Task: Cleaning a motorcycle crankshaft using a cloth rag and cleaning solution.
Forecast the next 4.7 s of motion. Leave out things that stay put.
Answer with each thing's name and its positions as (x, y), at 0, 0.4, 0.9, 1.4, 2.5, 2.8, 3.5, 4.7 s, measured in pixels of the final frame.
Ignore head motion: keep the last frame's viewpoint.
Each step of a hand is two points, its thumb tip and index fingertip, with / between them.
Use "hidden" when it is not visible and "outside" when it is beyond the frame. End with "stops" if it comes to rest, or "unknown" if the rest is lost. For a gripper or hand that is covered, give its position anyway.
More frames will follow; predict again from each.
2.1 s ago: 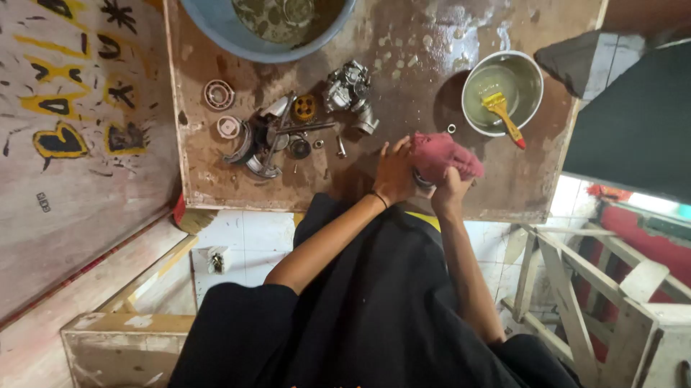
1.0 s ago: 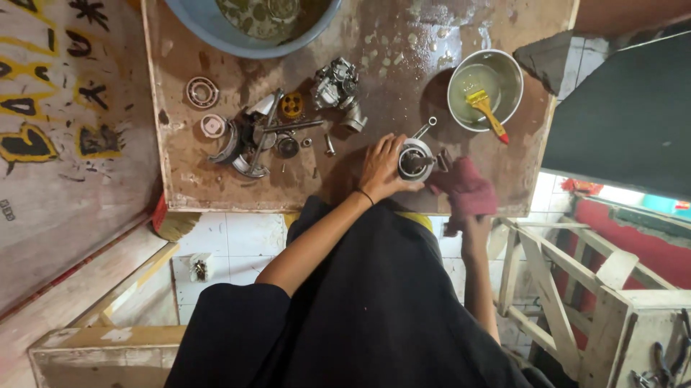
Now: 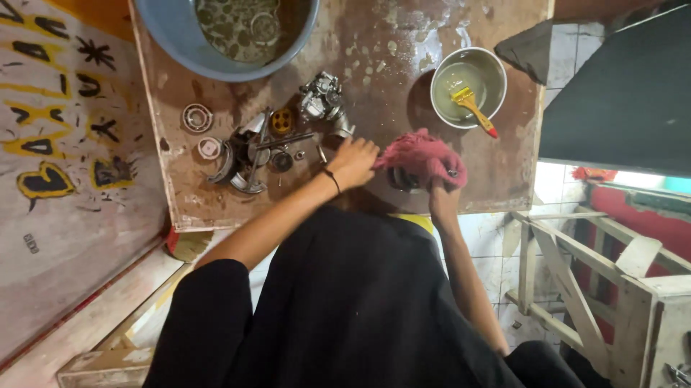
pink cloth rag: (425, 157) (436, 149) (488, 146) (415, 161) (417, 165) (422, 166) (402, 127) (405, 138)
steel motorcycle crankshaft: (404, 179) (405, 174) (405, 165) (387, 178) (378, 165) (375, 171) (366, 157) (373, 124)
left hand: (372, 168)/(373, 153) (385, 171)/(381, 163) (384, 179)/(368, 181) (380, 188)/(371, 187) (389, 157)/(376, 157) (382, 151)/(371, 142) (393, 169)/(382, 123) (381, 146)/(376, 106)
right hand: (436, 170)/(443, 154) (459, 148)/(457, 138) (541, 156)/(509, 127) (400, 184)/(407, 175) (402, 189)/(405, 172) (424, 209)/(425, 190) (401, 145)/(414, 154) (392, 160)/(397, 139)

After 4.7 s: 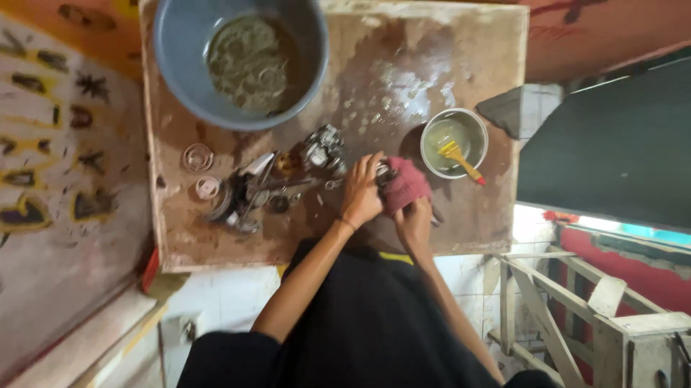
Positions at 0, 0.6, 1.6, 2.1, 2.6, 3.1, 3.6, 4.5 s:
pink cloth rag: (405, 184) (409, 178) (417, 185) (410, 176) (416, 188) (414, 197) (437, 211) (413, 175)
steel motorcycle crankshaft: (383, 177) (379, 176) (387, 191) (389, 203) (389, 203) (388, 193) (391, 184) (395, 203)
left hand: (381, 191)/(378, 155) (391, 194)/(373, 151) (387, 216)/(381, 163) (388, 221)/(388, 170) (385, 225)/(388, 170) (385, 220)/(388, 167) (391, 209)/(385, 156) (386, 225)/(396, 172)
right hand: (392, 204)/(398, 185) (408, 198)/(404, 186) (410, 199)/(415, 165) (398, 174)/(398, 161) (405, 191)/(405, 177) (409, 205)/(413, 188) (420, 214)/(420, 205) (405, 180)/(404, 162)

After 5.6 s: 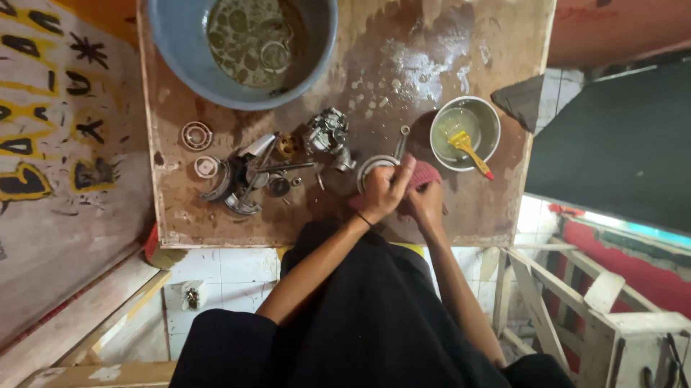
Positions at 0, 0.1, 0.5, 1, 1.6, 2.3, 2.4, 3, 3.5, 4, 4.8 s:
pink cloth rag: (421, 176) (413, 184) (410, 199) (403, 207) (422, 152) (430, 208) (457, 198) (411, 150) (444, 198) (429, 175) (414, 161)
left hand: (412, 163)/(397, 188) (410, 154)/(397, 181) (419, 154)/(406, 177) (414, 164)/(398, 183) (432, 209)/(398, 208) (405, 163)/(383, 179) (404, 161)/(382, 175) (422, 172)/(402, 183) (402, 151)/(381, 170) (402, 163)/(380, 176) (411, 173)/(391, 187)
right hand: (407, 181)/(406, 172) (405, 189)/(407, 182) (405, 194)/(408, 181) (403, 193)/(403, 188) (423, 157)/(420, 138) (432, 195)/(436, 178) (493, 176)/(463, 164) (411, 168)/(414, 170) (461, 187)/(453, 172) (429, 170)/(424, 158) (401, 172)/(407, 160)

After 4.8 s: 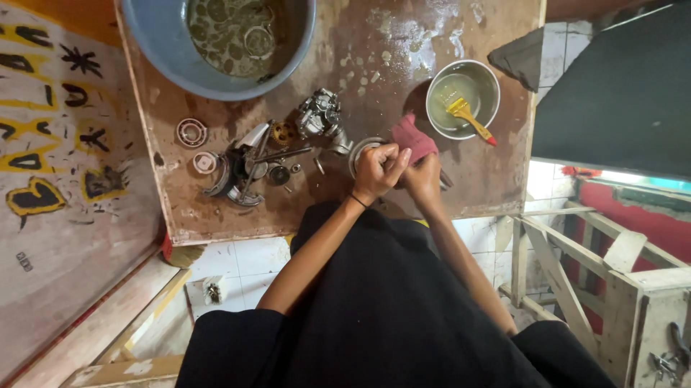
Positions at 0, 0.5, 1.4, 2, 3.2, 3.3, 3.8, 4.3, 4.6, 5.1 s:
pink cloth rag: (412, 139) (445, 181) (420, 180) (413, 160) (408, 150) (424, 144) (410, 156) (405, 158) (400, 164) (404, 140)
left hand: (409, 151)/(389, 167) (408, 148)/(387, 165) (388, 135)/(370, 153) (396, 143)/(377, 157) (419, 166)/(395, 180) (427, 169)/(402, 181) (395, 148)/(381, 147) (379, 142)/(367, 128) (373, 143)/(363, 129) (382, 164)/(377, 145)
right hand: (400, 151)/(405, 138) (435, 194)/(435, 168) (463, 187)/(448, 193) (425, 162)/(410, 153) (422, 143)/(402, 143) (412, 141)/(399, 146) (390, 167)/(388, 175) (387, 175)/(382, 172) (409, 161)/(394, 160) (406, 140)/(394, 144)

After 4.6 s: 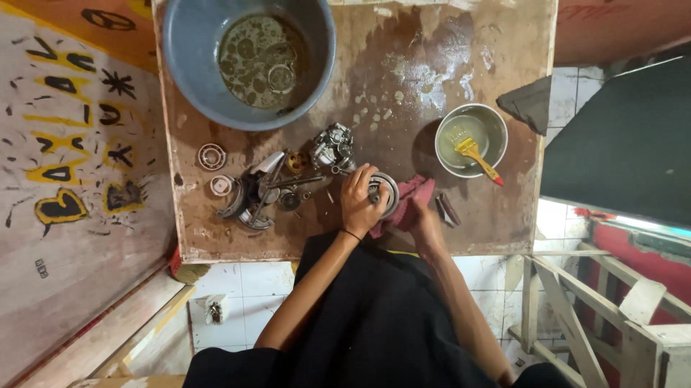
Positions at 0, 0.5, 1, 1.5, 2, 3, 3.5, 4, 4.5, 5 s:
pink cloth rag: (409, 202) (414, 180) (410, 194) (442, 195) (445, 234) (411, 200) (412, 199) (473, 305) (483, 246) (430, 264)
steel motorcycle crankshaft: (379, 195) (382, 207) (381, 208) (389, 218) (376, 202) (384, 191) (379, 177) (356, 192) (376, 169) (412, 199)
left hand: (384, 184)/(375, 170) (391, 205)/(388, 185) (388, 206)/(387, 186) (398, 231)/(398, 200) (385, 199)/(381, 181) (394, 179)/(389, 167) (373, 158)/(381, 154) (313, 177)/(340, 157) (327, 137)/(359, 135) (334, 174)/(388, 139)
right hand: (418, 199)/(404, 198) (416, 180)/(404, 183) (426, 179)/(407, 186) (486, 208)/(458, 180) (480, 248)/(448, 227) (408, 180)/(411, 175) (403, 192)/(392, 184) (420, 295)/(424, 283) (457, 265)/(458, 239) (391, 246)/(409, 211)

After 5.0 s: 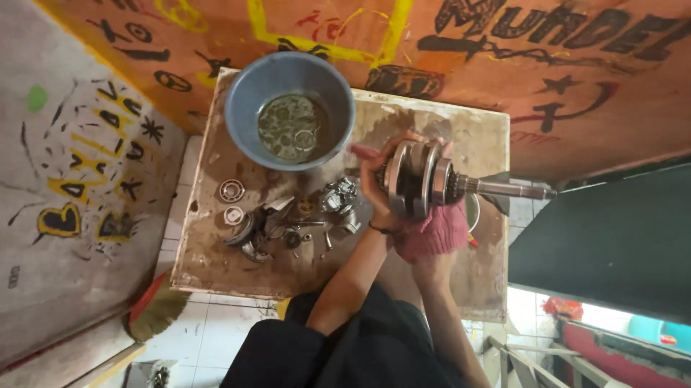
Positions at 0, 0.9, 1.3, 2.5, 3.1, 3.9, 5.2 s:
pink cloth rag: (434, 228) (488, 197) (597, 231) (477, 249) (506, 231) (485, 163) (489, 235)
steel motorcycle crankshaft: (423, 179) (424, 188) (402, 168) (401, 187) (402, 197) (407, 193) (378, 184)
left hand: (372, 157)/(411, 138) (377, 165)/(417, 142) (349, 149)/(388, 127) (345, 168)/(389, 152) (349, 164)/(405, 147) (377, 148)/(413, 146) (331, 157)/(375, 143)
right hand: (405, 217)/(422, 186) (405, 199)/(435, 170) (400, 219)/(420, 199) (459, 221)/(441, 183) (453, 188)/(433, 184) (437, 180)/(455, 170) (403, 219)/(457, 124)

